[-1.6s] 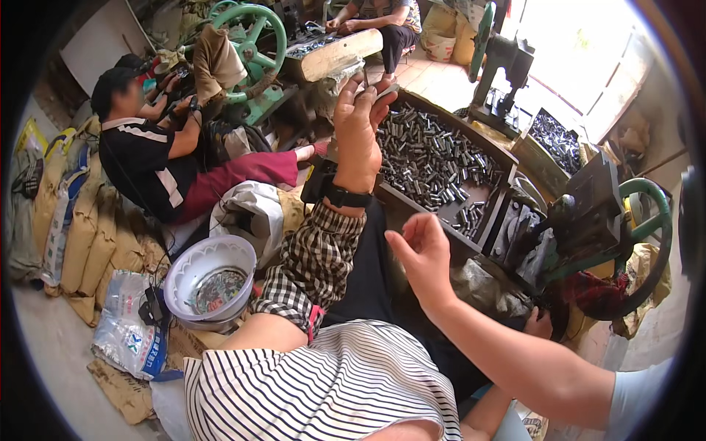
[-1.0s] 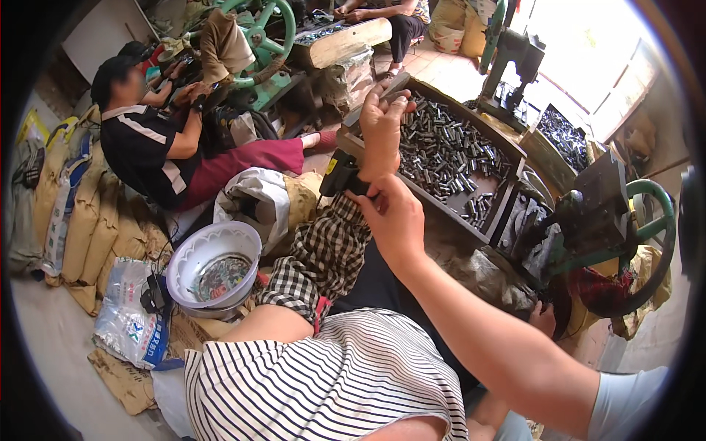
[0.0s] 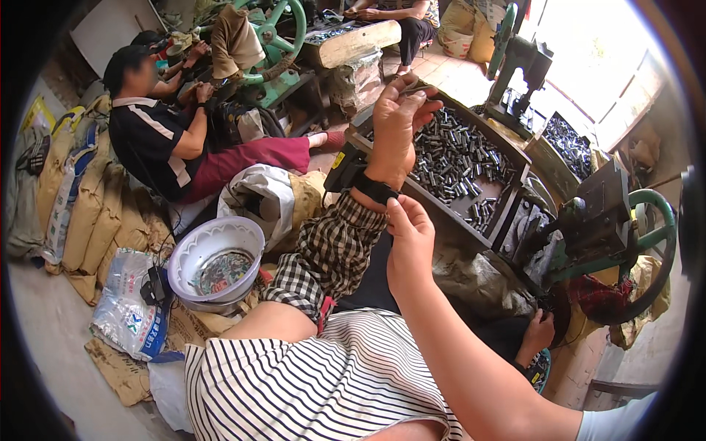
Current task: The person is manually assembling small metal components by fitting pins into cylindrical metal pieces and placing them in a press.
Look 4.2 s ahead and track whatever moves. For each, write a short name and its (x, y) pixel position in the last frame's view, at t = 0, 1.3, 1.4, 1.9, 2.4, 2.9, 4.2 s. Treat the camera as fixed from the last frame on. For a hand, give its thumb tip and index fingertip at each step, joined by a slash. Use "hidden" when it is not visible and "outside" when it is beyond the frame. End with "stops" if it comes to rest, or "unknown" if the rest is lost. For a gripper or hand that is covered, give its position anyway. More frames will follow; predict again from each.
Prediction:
small metal cylinders with pins: (419, 88) (433, 122) (410, 134) (437, 219) (457, 223) (458, 233) (451, 233)
left hand: (417, 94)/(415, 79) (437, 138)/(433, 102) (414, 147)/(409, 116) (440, 230)/(445, 206) (458, 232)/(463, 211) (463, 230)/(467, 209) (456, 229)/(460, 210)
right hand: (391, 199)/(390, 198) (544, 306)/(543, 315) (536, 304)/(532, 310) (488, 301)/(493, 303) (434, 289)/(440, 287) (419, 289)/(427, 287) (406, 283)/(406, 275)

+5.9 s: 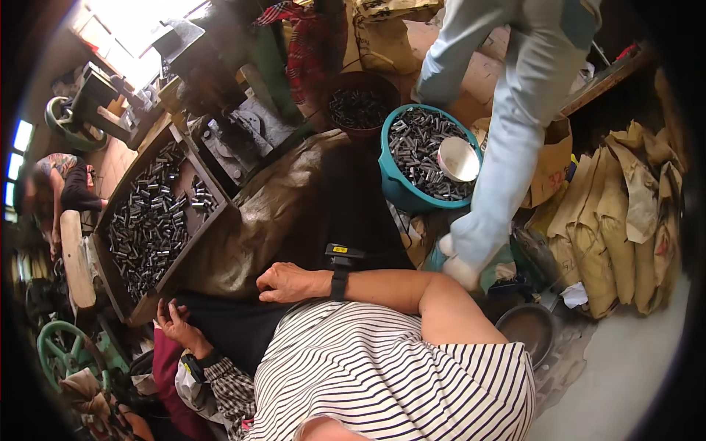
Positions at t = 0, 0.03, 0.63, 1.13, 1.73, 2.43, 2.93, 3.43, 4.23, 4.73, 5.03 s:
small metal cylinders with pins: (180, 313) (179, 313) (177, 318) (161, 331) hidden hidden hidden (183, 213) (193, 205) stops
left hand: (168, 305)/(160, 299) (168, 305)/(160, 299) (167, 312)/(155, 307) (166, 327)/(154, 324) (165, 241)/(153, 232) (190, 233)/(181, 218) (192, 226)/(187, 221) (187, 218)/(183, 214) (193, 214)/(195, 209) (179, 209)/(184, 203) (179, 208)/(184, 202)
right hand: (263, 298)/(267, 291) (263, 298)/(267, 291) (264, 294)/(269, 287) (320, 173)/(321, 171) (227, 205)/(225, 197) (196, 203)/(193, 196) (202, 199)/(199, 194) (191, 212)/(189, 204) (198, 200)/(196, 196) (188, 196)/(191, 198) (194, 199)/(197, 202)

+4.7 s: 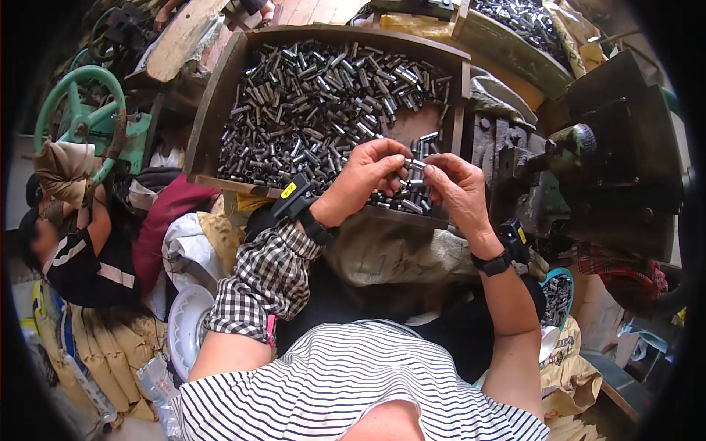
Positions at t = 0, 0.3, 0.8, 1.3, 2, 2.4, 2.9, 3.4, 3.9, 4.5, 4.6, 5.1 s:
small metal cylinders with pins: (414, 164) (414, 167) (416, 164) (421, 166) (426, 169) (429, 181) (403, 176) hidden hidden hidden hidden hidden
left hand: (401, 156)/(409, 155) (402, 157)/(411, 156) (401, 159)/(409, 157) (406, 165)/(412, 159) (415, 171)/(420, 166) (417, 186)/(419, 178) (400, 205)/(409, 177) (411, 164)/(410, 153) (398, 178)/(398, 170) (395, 180)/(397, 172) (393, 179)/(396, 172) (406, 168)/(401, 164)
right hand: (429, 166)/(424, 166) (427, 172)/(422, 173) (428, 173)/(424, 163) (439, 161)/(439, 163) (444, 166)/(439, 166) (442, 173)/(445, 174) (408, 181)/(406, 173) (428, 172)/(437, 168) (409, 173)/(419, 167) (419, 176)/(423, 168) (420, 177)/(425, 169) (421, 177)/(423, 177)

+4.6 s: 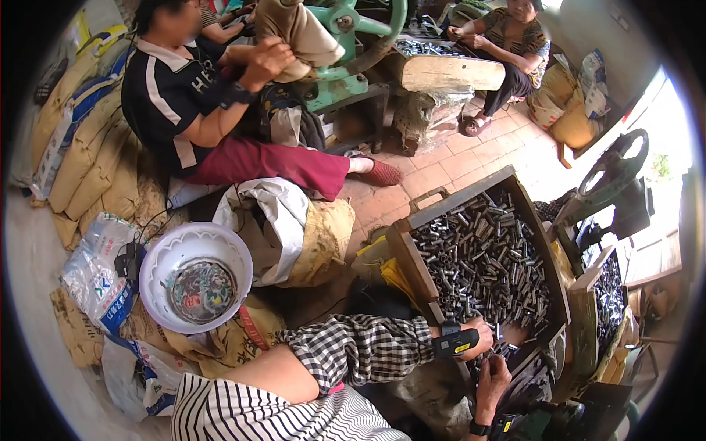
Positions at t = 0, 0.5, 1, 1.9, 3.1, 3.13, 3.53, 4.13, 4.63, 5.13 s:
small metal cylinders with pins: hidden hidden (491, 354) (497, 345) (498, 350) (498, 349) (498, 360) (496, 321) (494, 336) (491, 350)
left hand: (471, 348)/(476, 346) (492, 355)/(488, 348) (500, 349)/(497, 347) (497, 349)/(495, 348) (500, 353)/(500, 352) (500, 354)/(499, 353) (483, 364)/(504, 363) (496, 333)/(500, 329) (478, 351)/(485, 341) (486, 352)/(485, 344)
right hand: (485, 362)/(491, 359) (491, 365)/(489, 365) (489, 359)/(485, 361) (502, 366)/(500, 367) (505, 366)/(504, 363) (505, 367)/(504, 363) (497, 366)/(498, 363) (508, 348)/(509, 343) (497, 368)/(507, 367) (496, 365)/(502, 358)

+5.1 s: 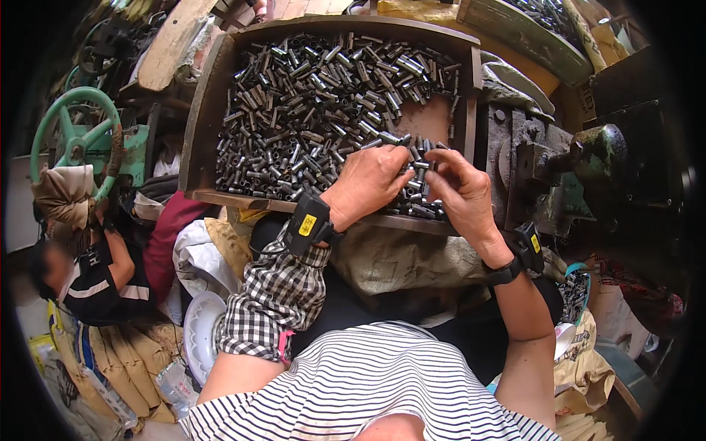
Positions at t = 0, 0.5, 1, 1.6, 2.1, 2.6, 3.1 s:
small metal cylinders with pins: (415, 163) (412, 165) (412, 165) (410, 168) (412, 177) (406, 185) (319, 258)
left hand: (411, 171)/(398, 165) (421, 170)/(420, 165) (423, 171)/(422, 162) (419, 174)/(421, 164) (429, 194)/(427, 184) (413, 186)/(419, 184) (328, 255)/(331, 247)
right hand: (433, 174)/(432, 161) (445, 161)/(445, 162) (448, 159)/(445, 164) (448, 161)/(445, 166) (440, 178)/(439, 183) (429, 191)/(430, 191) (633, 358)/(641, 345)

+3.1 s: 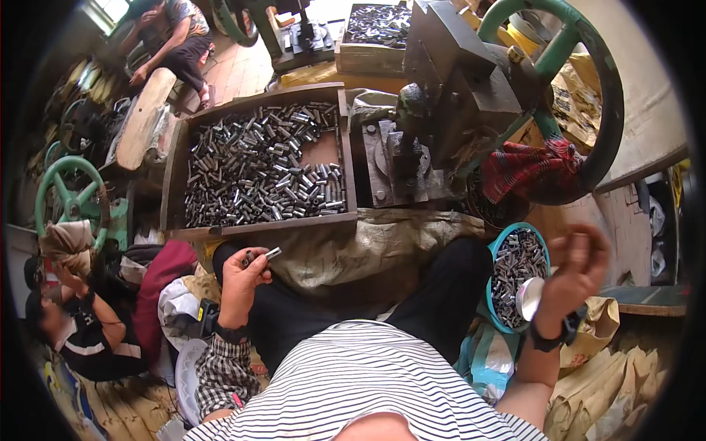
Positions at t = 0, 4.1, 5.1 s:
small metal cylinders with pins: (260, 257) (395, 154) hidden
green press handwheel with red plaid cloth: (538, 86) (582, 100) (520, 97)
left hand: (265, 252)/(269, 248) (393, 152)/(396, 151) (280, 215)/(276, 206)
right hand: (574, 237)/(578, 223) (622, 157)/(627, 136) (431, 257)/(435, 234)

